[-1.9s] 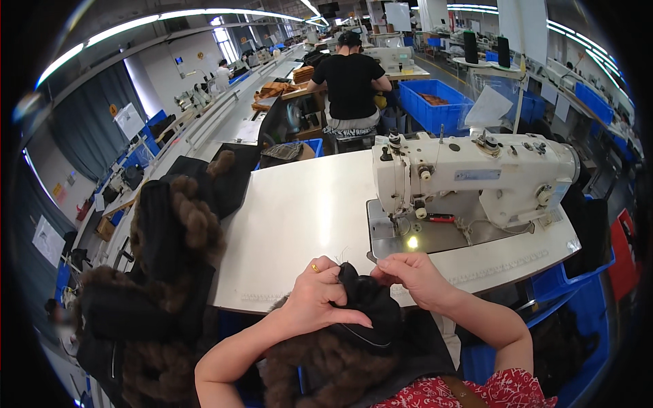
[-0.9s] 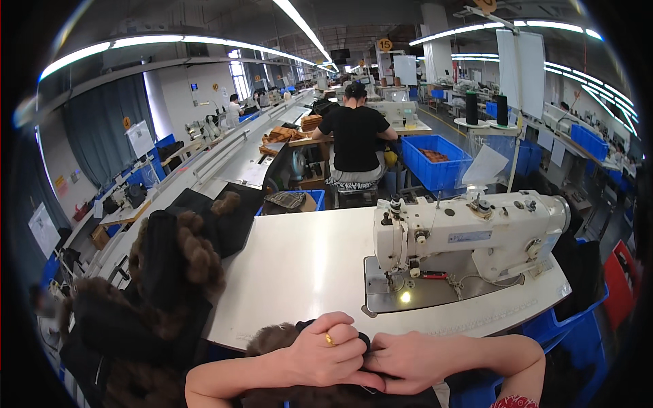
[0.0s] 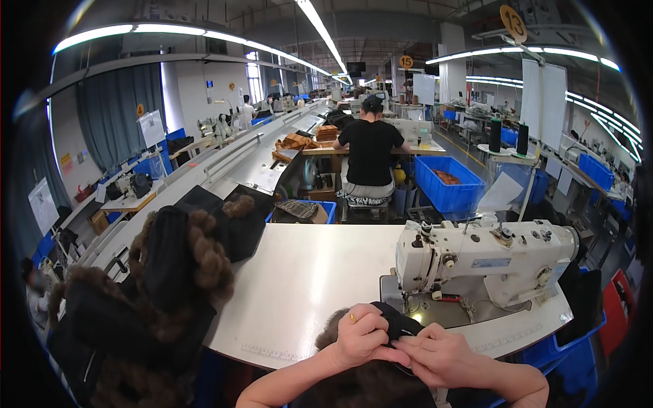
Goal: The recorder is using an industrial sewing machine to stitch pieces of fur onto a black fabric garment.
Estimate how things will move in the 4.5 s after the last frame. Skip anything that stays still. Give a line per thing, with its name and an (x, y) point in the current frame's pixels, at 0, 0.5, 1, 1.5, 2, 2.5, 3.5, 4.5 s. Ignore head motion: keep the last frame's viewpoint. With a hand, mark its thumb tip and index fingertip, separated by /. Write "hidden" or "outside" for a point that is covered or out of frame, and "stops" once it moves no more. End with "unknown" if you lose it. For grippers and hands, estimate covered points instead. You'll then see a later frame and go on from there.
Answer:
black fabric bag with brown fur handles: (367, 372) (368, 379) (370, 370) (368, 363) (393, 337) (359, 352) (322, 318) (349, 321)
left hand: (406, 360)/(380, 342) (411, 381)/(391, 355) (392, 364)/(381, 351) (387, 382)/(389, 363) (389, 402)/(386, 371) (330, 392)/(345, 346) (274, 281)/(317, 283) (381, 327)/(373, 313)
right hand: (410, 360)/(400, 346) (419, 367)/(417, 361) (424, 357)/(418, 329) (402, 355)/(399, 335) (376, 361)/(355, 349) (371, 385)/(365, 354) (336, 361)/(345, 351) outside

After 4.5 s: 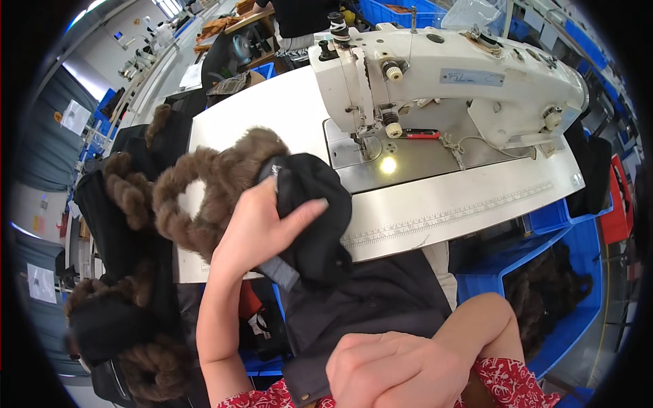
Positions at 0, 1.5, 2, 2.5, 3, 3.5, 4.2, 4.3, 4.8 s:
black fabric bag with brown fur handles: (278, 204) (238, 227) (254, 207) (261, 183) (257, 190) (260, 194) (252, 196) (250, 196) (246, 215)
left hand: (323, 201)/(311, 182) (277, 256)/(275, 242) (250, 238)/(236, 219) (263, 244)/(242, 226) (244, 232)/(220, 216) (244, 225)/(235, 202) (216, 227)/(213, 224) (211, 231)/(210, 228) (250, 282)/(249, 260)
right hand: outside (294, 283)/(280, 272) (286, 260)/(280, 247) (269, 222)/(253, 180) (271, 202)/(257, 188) (276, 197)/(276, 202) (256, 234)/(239, 206) (261, 234)/(245, 209) (268, 236)/(250, 224)

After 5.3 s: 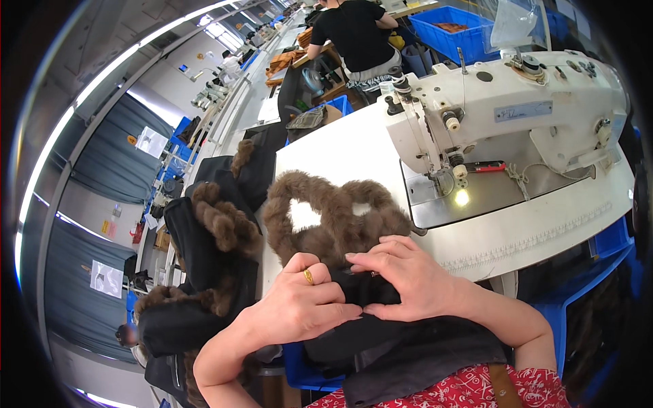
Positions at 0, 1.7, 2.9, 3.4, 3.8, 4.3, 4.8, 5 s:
black fabric bag with brown fur handles: (335, 253) (327, 255) (326, 254) (325, 254) (339, 242) (351, 231) stops
left hand: (348, 321)/(355, 313) (315, 322)/(326, 305) (294, 291)/(301, 287) (297, 261)/(316, 243) (329, 253)/(323, 235) (363, 247)/(353, 231) (327, 233)/(326, 224) (316, 219)/(313, 203)
right hand: (372, 300)/(353, 256) (354, 280)/(342, 237) (348, 278)/(337, 252) (325, 266)/(322, 251) (355, 237)/(354, 230) (387, 224)/(382, 218) (379, 229)/(378, 221) (372, 232)/(371, 221)

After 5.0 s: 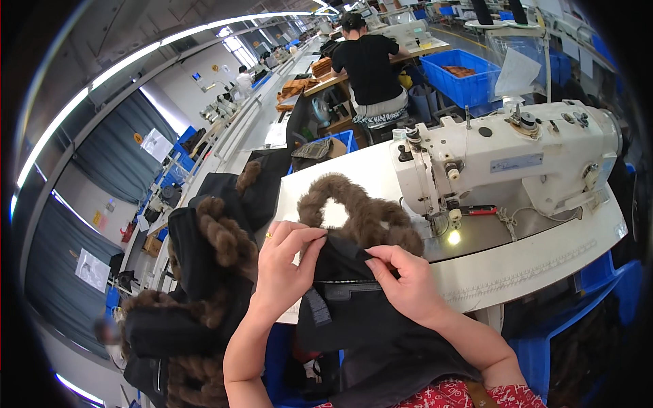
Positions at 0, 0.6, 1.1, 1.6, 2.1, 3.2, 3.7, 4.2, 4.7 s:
left hand: (322, 247)/(322, 232) (340, 253)/(343, 247) (342, 262)/(346, 249) (344, 274)/(347, 256) (340, 275)/(346, 259) (311, 312)/(309, 309) (318, 310)/(324, 302) (322, 278)/(335, 262) (330, 266)/(331, 262)
right hand: (372, 263)/(372, 253) (361, 272)/(371, 253) (356, 269)/(364, 259) (355, 284)/(348, 264) (367, 281)/(358, 259) (368, 290)/(362, 260) (361, 294)/(366, 284) (351, 290)/(352, 278) (346, 276)/(347, 267)

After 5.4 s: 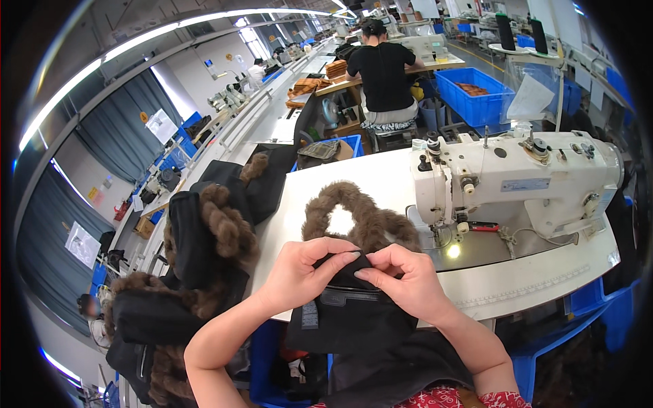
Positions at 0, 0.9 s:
black fabric bag with brown fur handles: (352, 269) (356, 320)
left hand: (352, 257)/(353, 249) (413, 258)/(419, 252)
right hand: (364, 274)/(368, 265) (407, 302)/(401, 308)

